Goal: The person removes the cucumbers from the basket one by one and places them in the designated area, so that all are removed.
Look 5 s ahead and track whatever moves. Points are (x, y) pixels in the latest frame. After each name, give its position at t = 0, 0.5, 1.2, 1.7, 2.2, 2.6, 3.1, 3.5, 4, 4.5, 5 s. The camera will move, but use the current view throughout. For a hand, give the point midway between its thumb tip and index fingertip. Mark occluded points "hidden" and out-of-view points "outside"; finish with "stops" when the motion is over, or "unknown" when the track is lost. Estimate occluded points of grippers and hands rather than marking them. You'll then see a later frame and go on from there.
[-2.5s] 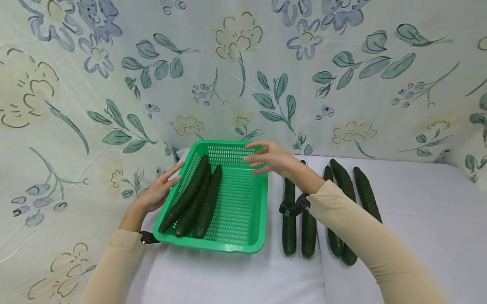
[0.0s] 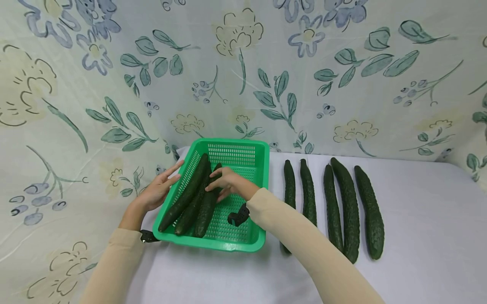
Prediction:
dark green cucumber: (208, 201) (210, 199) (219, 194) (234, 194) (254, 193) (274, 193) (292, 195) (311, 196) (336, 198) (368, 201) (390, 206)
right hand: (211, 184) (213, 179) (219, 170) (235, 168) (255, 166) (275, 166) (294, 167) (311, 170) (334, 172) (369, 176) (391, 181)

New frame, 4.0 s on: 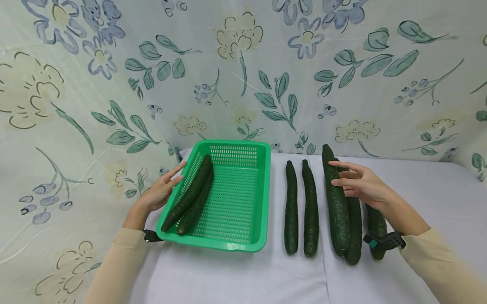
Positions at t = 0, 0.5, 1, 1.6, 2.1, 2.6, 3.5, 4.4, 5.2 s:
dark green cucumber: (336, 198) (369, 201) (391, 206) (402, 209) (402, 210) (399, 212) (391, 211) (387, 210) (387, 210)
right hand: (335, 172) (371, 176) (392, 181) (400, 184) (399, 187) (396, 189) (392, 190) (388, 168) (331, 155)

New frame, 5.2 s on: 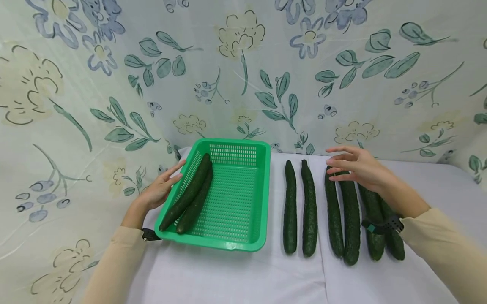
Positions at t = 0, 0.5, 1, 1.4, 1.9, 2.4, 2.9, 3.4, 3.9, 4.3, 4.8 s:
dark green cucumber: (190, 193) (190, 193) (190, 193) (190, 193) (190, 193) (189, 192) (189, 193) (189, 192) (190, 191) (191, 189) (192, 181)
right hand: (331, 155) (291, 149) (244, 156) (221, 163) (203, 169) (195, 174) (194, 175) (195, 176) (197, 173) (200, 170) (202, 162)

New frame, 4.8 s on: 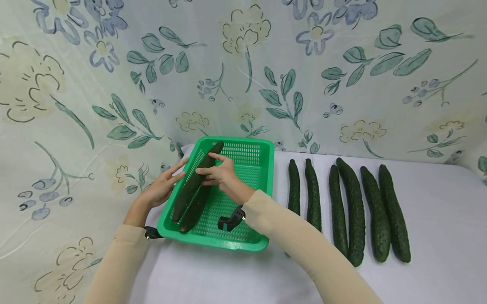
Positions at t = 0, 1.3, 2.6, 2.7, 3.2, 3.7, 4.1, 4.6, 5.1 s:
dark green cucumber: (195, 180) (239, 182) (297, 191) (300, 191) (321, 193) (350, 196) (376, 202) (404, 210) (413, 214)
right hand: (205, 161) (245, 155) (304, 165) (308, 165) (330, 165) (357, 167) (383, 175) (412, 184) (420, 186)

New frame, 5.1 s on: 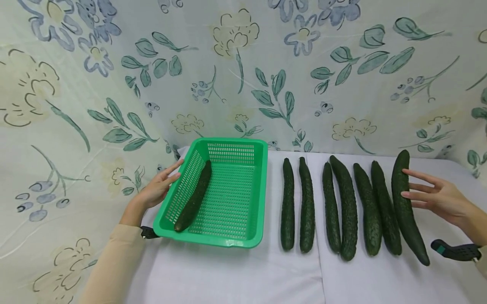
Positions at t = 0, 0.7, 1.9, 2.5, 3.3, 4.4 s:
dark green cucumber: (403, 208) (408, 210) (403, 206) (403, 206) (387, 201) (387, 201)
right hand: (409, 181) (410, 184) (401, 184) (401, 183) (392, 165) (300, 150)

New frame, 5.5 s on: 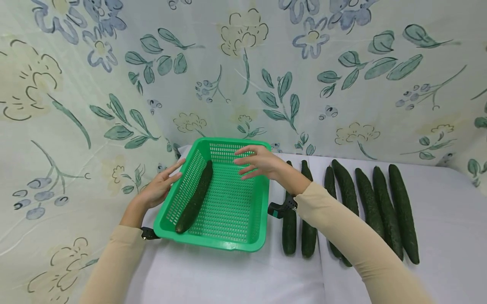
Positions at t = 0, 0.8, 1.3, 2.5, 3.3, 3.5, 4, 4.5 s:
dark green cucumber: (197, 198) (197, 198) (197, 197) (198, 197) (205, 191) (209, 190) (226, 190) (245, 192)
right hand: (239, 157) (211, 172) (202, 180) (202, 181) (208, 171) (213, 168) (229, 166) (249, 165)

